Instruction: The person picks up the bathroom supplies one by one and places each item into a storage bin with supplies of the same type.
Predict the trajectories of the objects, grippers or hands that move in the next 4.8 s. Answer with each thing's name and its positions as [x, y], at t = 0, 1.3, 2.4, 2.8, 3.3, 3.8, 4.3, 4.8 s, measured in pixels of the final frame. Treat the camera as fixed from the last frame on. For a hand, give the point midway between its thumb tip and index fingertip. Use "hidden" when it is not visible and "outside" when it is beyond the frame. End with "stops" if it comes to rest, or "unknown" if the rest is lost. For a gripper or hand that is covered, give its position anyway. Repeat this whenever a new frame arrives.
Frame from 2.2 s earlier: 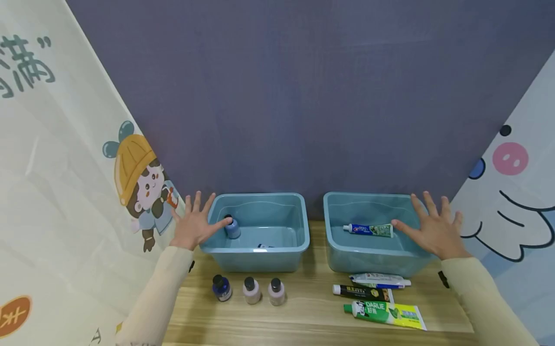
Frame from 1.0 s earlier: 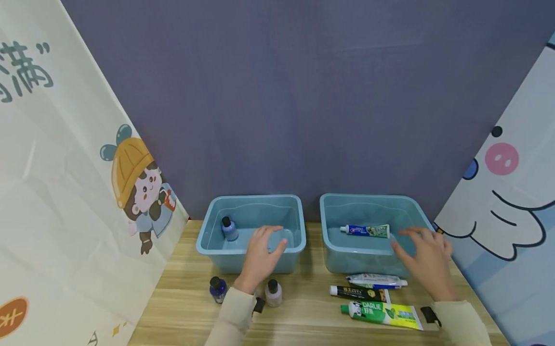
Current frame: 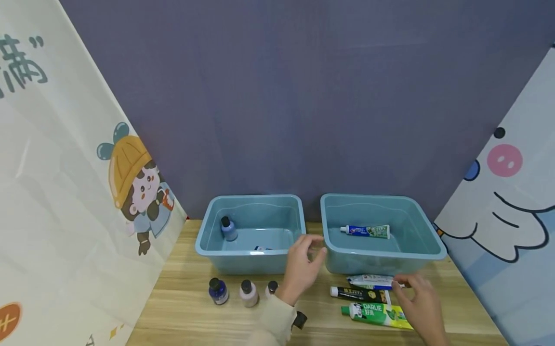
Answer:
left hand: [329, 246] [334, 234] stops
right hand: [398, 285] [387, 314] [388, 321] [389, 324] [390, 326] [391, 325] [395, 323] [388, 320]

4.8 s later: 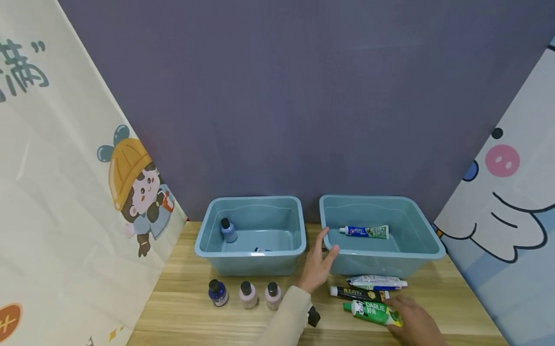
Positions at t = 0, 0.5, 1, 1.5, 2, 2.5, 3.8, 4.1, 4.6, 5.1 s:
green Darlie toothpaste tube: [382, 313] [382, 316] [382, 317] [383, 311] [386, 303] [387, 297] [392, 278] [393, 273] [393, 265] [391, 256]
right hand: [388, 321] [389, 324] [389, 324] [390, 317] [394, 310] [398, 303] [404, 284] [403, 279] [399, 269] [405, 260]

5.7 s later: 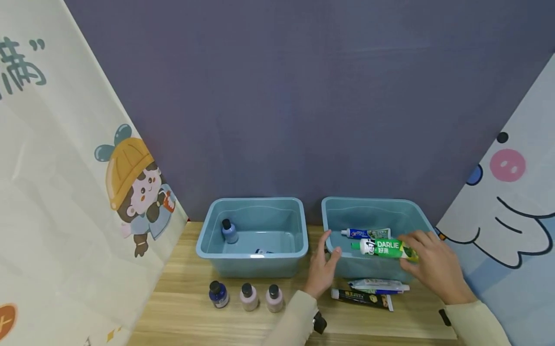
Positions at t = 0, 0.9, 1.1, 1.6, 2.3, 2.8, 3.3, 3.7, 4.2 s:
green Darlie toothpaste tube: [391, 249] [385, 237] [384, 234] [382, 230] [380, 224] [378, 223] [375, 221] stops
right hand: [402, 250] [399, 240] [397, 236] [394, 232] [392, 227] [391, 225] [387, 222] stops

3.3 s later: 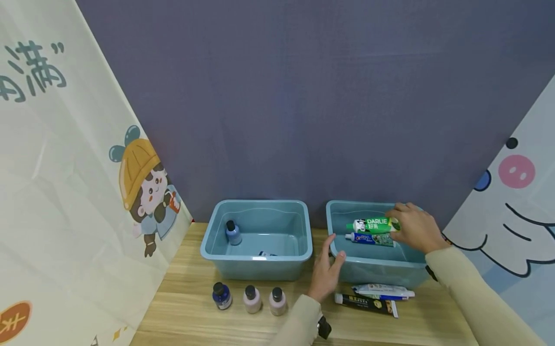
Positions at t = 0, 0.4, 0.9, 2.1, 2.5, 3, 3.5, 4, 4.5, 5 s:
green Darlie toothpaste tube: [379, 225] [378, 225] [376, 224] [373, 226] [373, 228] [373, 231] [372, 234] [372, 236] [373, 239] [371, 242]
right hand: [392, 227] [391, 226] [389, 225] [385, 228] [385, 230] [385, 233] [385, 234] [389, 237] [386, 239] [383, 235]

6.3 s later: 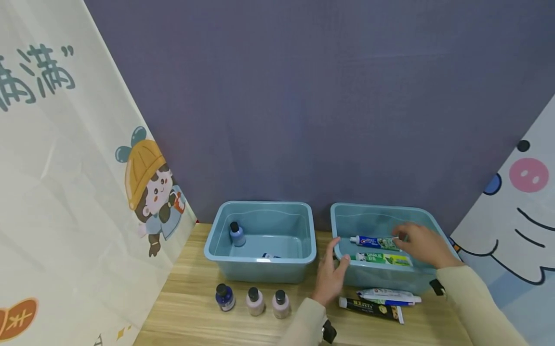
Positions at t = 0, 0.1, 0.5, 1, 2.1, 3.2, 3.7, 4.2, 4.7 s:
black toothpaste tube with white cap: [371, 309] [371, 309] [371, 309] [371, 309] [371, 308] [373, 318] [375, 320] [376, 323] [380, 315]
right hand: [396, 242] [397, 246] [404, 252] [408, 269] [368, 314] [370, 322] [370, 325] [372, 327] [375, 320]

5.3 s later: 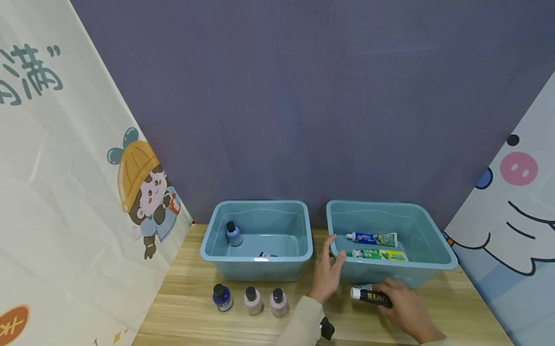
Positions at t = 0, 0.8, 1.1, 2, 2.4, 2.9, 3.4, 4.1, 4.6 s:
black toothpaste tube with white cap: [382, 299] [387, 292] [389, 288] [393, 280] [395, 275] [396, 270] [398, 262] [398, 252] [398, 247]
right hand: [379, 304] [385, 296] [388, 293] [392, 284] [395, 280] [397, 273] [398, 266] [400, 257] [399, 252]

